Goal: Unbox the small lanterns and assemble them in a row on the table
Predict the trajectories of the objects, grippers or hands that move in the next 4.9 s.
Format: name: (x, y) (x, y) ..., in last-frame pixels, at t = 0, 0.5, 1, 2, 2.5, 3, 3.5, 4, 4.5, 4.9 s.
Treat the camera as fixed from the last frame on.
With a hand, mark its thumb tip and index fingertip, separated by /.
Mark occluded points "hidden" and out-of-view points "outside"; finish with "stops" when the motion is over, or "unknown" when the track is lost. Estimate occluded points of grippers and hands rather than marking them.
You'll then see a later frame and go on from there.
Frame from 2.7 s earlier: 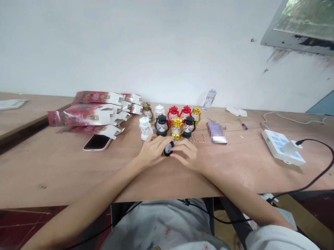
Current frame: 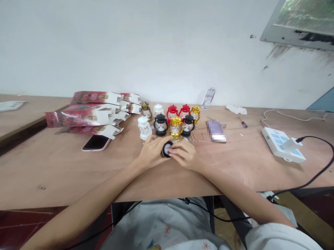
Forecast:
small white battery cover: hidden hidden hidden hidden hidden hidden hidden (167, 149) (168, 149) (182, 138)
left hand: (172, 152)/(173, 138) (171, 151)/(175, 141) (170, 148)/(170, 137) (171, 150)/(170, 146) (171, 150)/(171, 141) (170, 148)/(171, 139) (168, 146)/(171, 140) (168, 147)/(171, 143) (169, 146)/(170, 146) (168, 144)/(169, 142)
right hand: (172, 155)/(167, 153) (170, 152)/(171, 155) (190, 133)/(190, 134) (195, 135)/(195, 135) (191, 132)/(190, 133) (171, 151)/(167, 148) (169, 150)/(168, 150) (171, 147)/(170, 149) (168, 148)/(172, 148) (182, 135)/(184, 137)

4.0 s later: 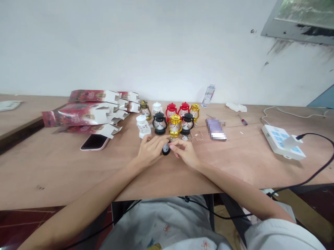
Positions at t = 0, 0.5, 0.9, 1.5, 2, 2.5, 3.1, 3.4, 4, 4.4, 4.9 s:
small white battery cover: (166, 148) (167, 148) (181, 137) (198, 135) stops
left hand: (167, 145)/(169, 142) (168, 145)/(169, 144) (166, 143)/(167, 140) (166, 144)/(165, 145) (166, 143)/(165, 145) (167, 143)/(168, 138) (164, 142)/(168, 139) (165, 142)/(168, 140) (167, 144)/(169, 140) (171, 146)/(169, 139) (165, 139)/(167, 135)
right hand: (169, 146)/(169, 148) (167, 147)/(171, 146) (181, 134)/(183, 136) (201, 132)/(200, 133) (179, 138)/(179, 139) (168, 149)/(163, 147) (166, 149)/(165, 152) (163, 149)/(165, 150) (164, 146)/(167, 148) (167, 145)/(168, 147) (172, 143)/(173, 142)

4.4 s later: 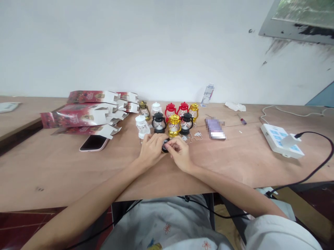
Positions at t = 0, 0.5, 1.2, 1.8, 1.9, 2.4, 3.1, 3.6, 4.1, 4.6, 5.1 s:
small bronze lantern: (160, 144) (158, 142) (156, 144) (160, 146) (160, 145) (159, 144) (159, 144) (159, 144) (163, 143) (194, 130) (202, 122)
left hand: (170, 146)/(168, 139) (165, 140)/(167, 135) (170, 145)/(169, 150) (166, 145)/(165, 150) (165, 145)/(163, 149) (163, 144)/(162, 148) (164, 144)/(161, 149) (167, 146)/(168, 144) (159, 131)/(159, 131) (155, 130)/(160, 130) (136, 122)/(132, 119)
right hand: (167, 145)/(167, 147) (171, 144)/(172, 142) (167, 147)/(166, 152) (193, 132)/(197, 137) (196, 133)/(201, 138) (199, 138)/(199, 138) (198, 136)/(195, 136) (198, 128)/(196, 130) (172, 153)/(162, 148) (188, 138)/(201, 128) (196, 122)/(203, 119)

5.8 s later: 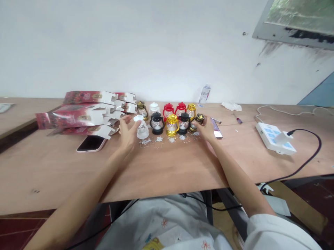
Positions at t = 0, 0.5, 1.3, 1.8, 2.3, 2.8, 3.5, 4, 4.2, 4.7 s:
small white lantern: (141, 126) (141, 127) (159, 138) (164, 138) (168, 138) (174, 133) (170, 137) (166, 143) stops
right hand: (193, 122)/(200, 116) (194, 121)/(199, 115) (164, 149)/(163, 130) (166, 147)/(165, 138) (165, 151)/(166, 136) (167, 143)/(172, 132) (165, 148)/(168, 135) (164, 156)/(167, 139) stops

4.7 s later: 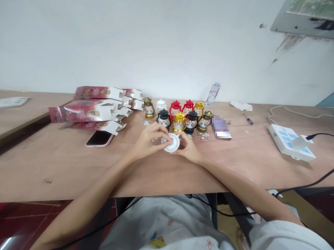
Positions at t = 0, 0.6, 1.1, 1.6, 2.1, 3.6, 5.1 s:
small white lantern: (172, 143) (180, 136) (177, 138) (150, 122) (149, 123) (160, 128) (174, 139)
left hand: (173, 143)/(171, 143) (168, 134)/(175, 137) (168, 137)/(175, 137) (153, 122)/(159, 123) (150, 122)/(158, 121) (148, 121)/(153, 126) (175, 150)/(172, 143)
right hand: (170, 154)/(172, 137) (184, 135)/(180, 128) (173, 148)/(166, 147) (180, 145)/(179, 134) (177, 144)/(175, 131) (172, 146)/(176, 129) (180, 133)/(177, 128)

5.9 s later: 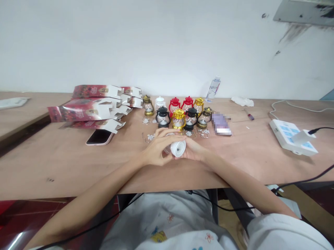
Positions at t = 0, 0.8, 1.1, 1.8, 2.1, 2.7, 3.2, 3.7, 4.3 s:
small white lantern: (176, 147) (167, 143) (169, 141) (180, 130) (177, 133) (175, 134) (174, 136) (174, 136) (170, 135)
left hand: (173, 153)/(186, 141) (168, 133)/(173, 134) unknown
right hand: (173, 136)/(170, 142) (171, 152)/(167, 135) (169, 153)/(167, 132) (187, 123)/(183, 125) (185, 125)/(180, 126) (183, 127)/(178, 128) (180, 129)/(176, 131) (181, 128)/(175, 131) (180, 133)/(178, 131)

